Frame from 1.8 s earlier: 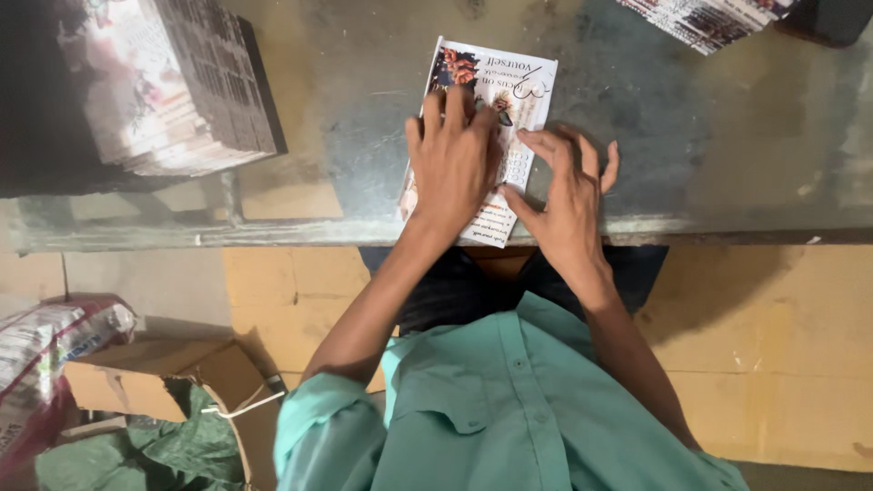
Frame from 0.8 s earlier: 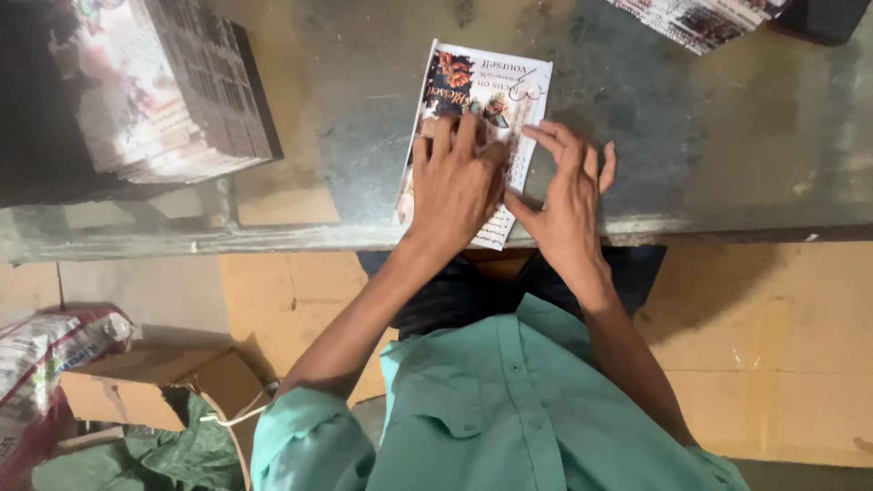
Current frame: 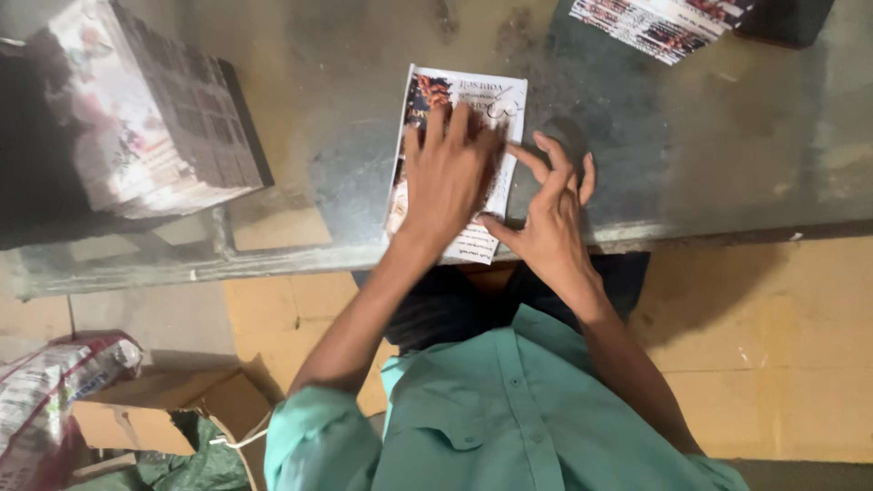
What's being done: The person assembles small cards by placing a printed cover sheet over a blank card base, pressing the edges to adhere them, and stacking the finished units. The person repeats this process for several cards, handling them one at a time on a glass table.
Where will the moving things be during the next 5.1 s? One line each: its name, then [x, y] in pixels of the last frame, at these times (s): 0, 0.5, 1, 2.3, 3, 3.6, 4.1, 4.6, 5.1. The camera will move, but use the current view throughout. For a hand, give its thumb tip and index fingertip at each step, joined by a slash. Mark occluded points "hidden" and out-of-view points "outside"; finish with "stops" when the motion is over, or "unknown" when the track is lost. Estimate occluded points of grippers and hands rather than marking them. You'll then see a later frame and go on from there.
butterfly-print card with cardboard backing: [456, 164] [450, 158] [462, 191] [410, 210] [414, 193] [426, 197] [428, 199] [418, 199] [420, 196]
left hand: [489, 156]/[491, 137] [490, 112]/[490, 97] [490, 242]/[492, 226] [312, 235]/[316, 222] [288, 208]/[292, 217] [263, 239]/[289, 232] [273, 230]/[290, 223] stops
right hand: [482, 221]/[543, 144] [474, 213]/[541, 138] [507, 256]/[523, 197] [437, 251]/[429, 236] [378, 240]/[372, 225] [385, 239]/[380, 226] [391, 229]/[384, 218] [376, 245]/[372, 230] [381, 222]/[377, 211]

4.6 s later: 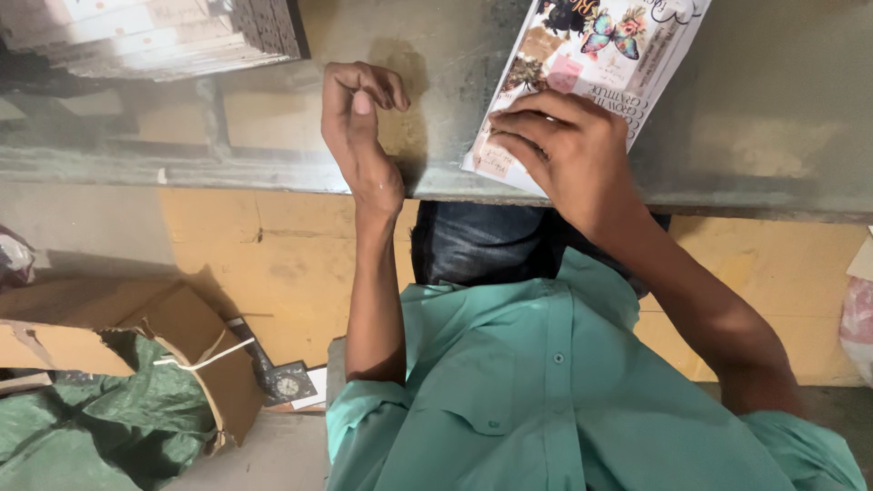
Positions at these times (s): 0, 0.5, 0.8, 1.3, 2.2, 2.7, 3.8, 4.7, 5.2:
butterfly-print card with cardboard backing: [584, 82] [578, 79] [572, 79] [570, 67] [570, 63] [569, 60] [579, 58] [570, 65] [570, 71]
left hand: [362, 92]/[378, 98] [355, 88]/[373, 97] [355, 89]/[371, 94] [356, 81]/[371, 87] [352, 76]/[370, 91] [348, 72]/[368, 91] [366, 66]/[382, 83] stops
right hand: [495, 140]/[497, 118] [503, 110]/[502, 94] [514, 107]/[511, 88] [484, 116]/[500, 93] [519, 57]/[525, 36] [517, 62]/[526, 39] [523, 57]/[521, 42] [529, 57]/[539, 47] [533, 61]/[540, 52]

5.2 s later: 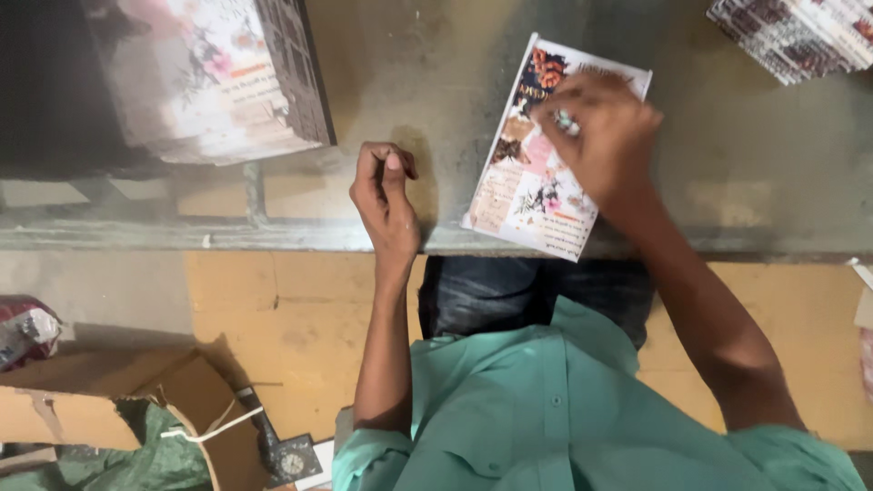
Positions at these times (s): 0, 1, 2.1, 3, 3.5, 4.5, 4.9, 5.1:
butterfly-print card with cardboard backing: [557, 147] [551, 155] [559, 155] [562, 150] [564, 150] [556, 159] [609, 176] [685, 179]
left hand: [391, 152]/[403, 167] [484, 193]/[461, 167] [471, 180]/[459, 174] [466, 173]/[457, 167] [467, 173]/[456, 167] [462, 178]/[453, 172] [465, 162]/[463, 157] [458, 150]/[466, 147]
right hand: [525, 140]/[531, 132] [524, 118]/[521, 111] [514, 125]/[513, 119] [508, 127]/[514, 121] [511, 119]/[512, 113] [507, 120]/[508, 116] [611, 141]/[609, 137] [677, 188]/[651, 183]

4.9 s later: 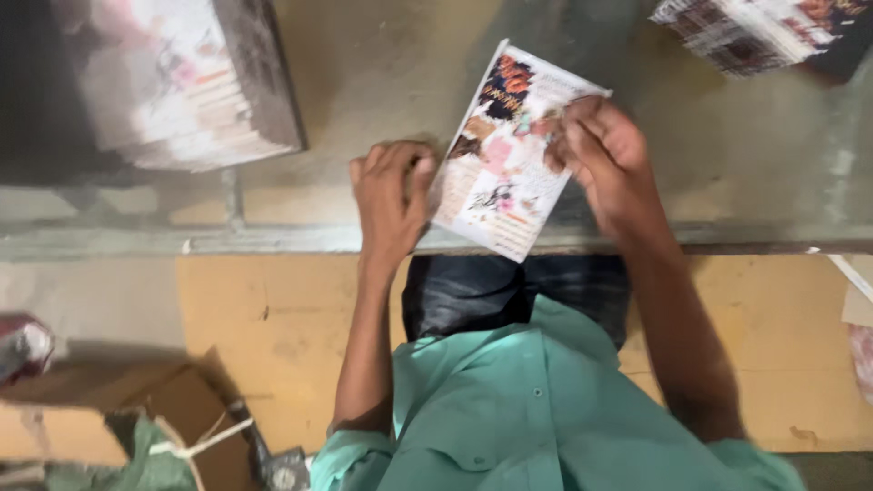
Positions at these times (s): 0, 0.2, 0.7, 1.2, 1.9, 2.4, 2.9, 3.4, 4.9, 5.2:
butterfly-print card with cardboard backing: [516, 151] [593, 151] [719, 228] [719, 228] [746, 268] [604, 371] [558, 137] [583, 123] [621, 171] [617, 172]
left hand: [429, 161]/[429, 156] [423, 150]/[433, 147] [424, 165]/[430, 169] [450, 147]/[444, 128] [587, 255]/[585, 230] [540, 320]/[593, 261] [483, 146]/[517, 101] [457, 138]/[473, 110] [518, 148]/[544, 123] [516, 165]/[522, 144]
right hand: [565, 130]/[562, 126] [634, 171]/[610, 168] [772, 271]/[761, 270] [785, 414]/[791, 413] [782, 312]/[863, 213] [597, 283]/[590, 247] [562, 129]/[554, 111] [584, 167]/[649, 83] [634, 150]/[629, 119] [633, 154]/[619, 128]

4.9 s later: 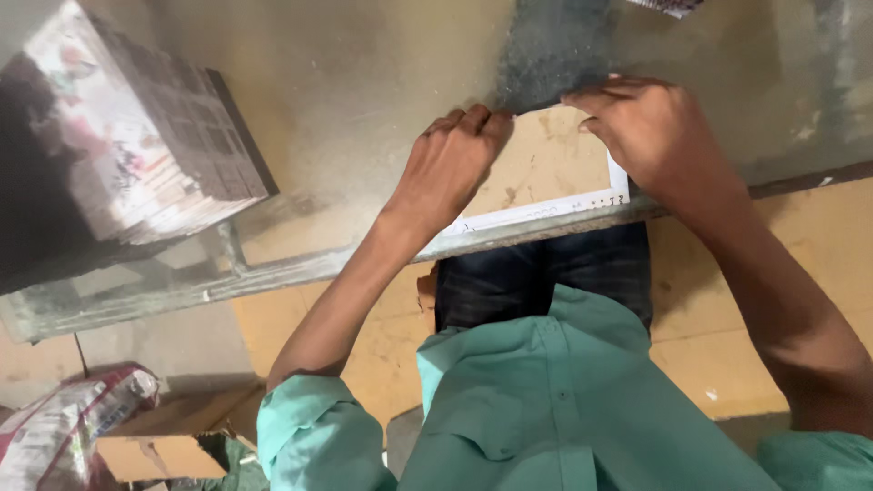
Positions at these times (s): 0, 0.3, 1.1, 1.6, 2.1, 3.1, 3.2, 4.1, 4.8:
butterfly-print card with cardboard backing: [539, 166] [536, 177] [514, 173] [522, 168] [506, 168] [594, 156] [604, 151] [541, 112] outside
left hand: [472, 149]/[493, 120] [471, 167]/[472, 146] [470, 192]/[496, 158] [476, 182]/[494, 144] [480, 207]/[440, 148] [520, 228]/[515, 216] [521, 217]/[511, 178] [552, 252]/[520, 197] outside
right hand: [583, 132]/[571, 100] [591, 133]/[571, 109] [521, 192]/[514, 122] [526, 205]/[543, 121] [531, 189]/[596, 104] [559, 209]/[577, 154] [561, 201]/[587, 152] [549, 169]/[544, 137] [521, 161]/[538, 132]

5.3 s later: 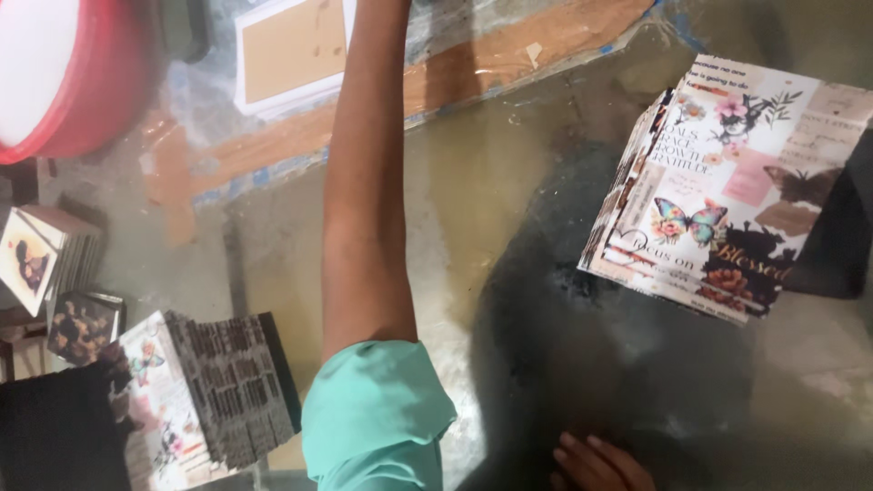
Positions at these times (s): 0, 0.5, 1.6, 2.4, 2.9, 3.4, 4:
butterfly-print card with cardboard backing: [307, 48] [307, 48] [552, 357] [559, 399] [544, 374] [543, 361] [617, 468]
left hand: [387, 26]/[374, 20] outside [451, 433]/[466, 396] [480, 462]/[492, 440] [523, 490]/[471, 422] [448, 443]/[423, 411] outside
right hand: [557, 467]/[561, 451] [550, 428]/[554, 419] [548, 445]/[523, 399] outside/[499, 447] [529, 482]/[558, 397] outside/[502, 445] [671, 490]/outside

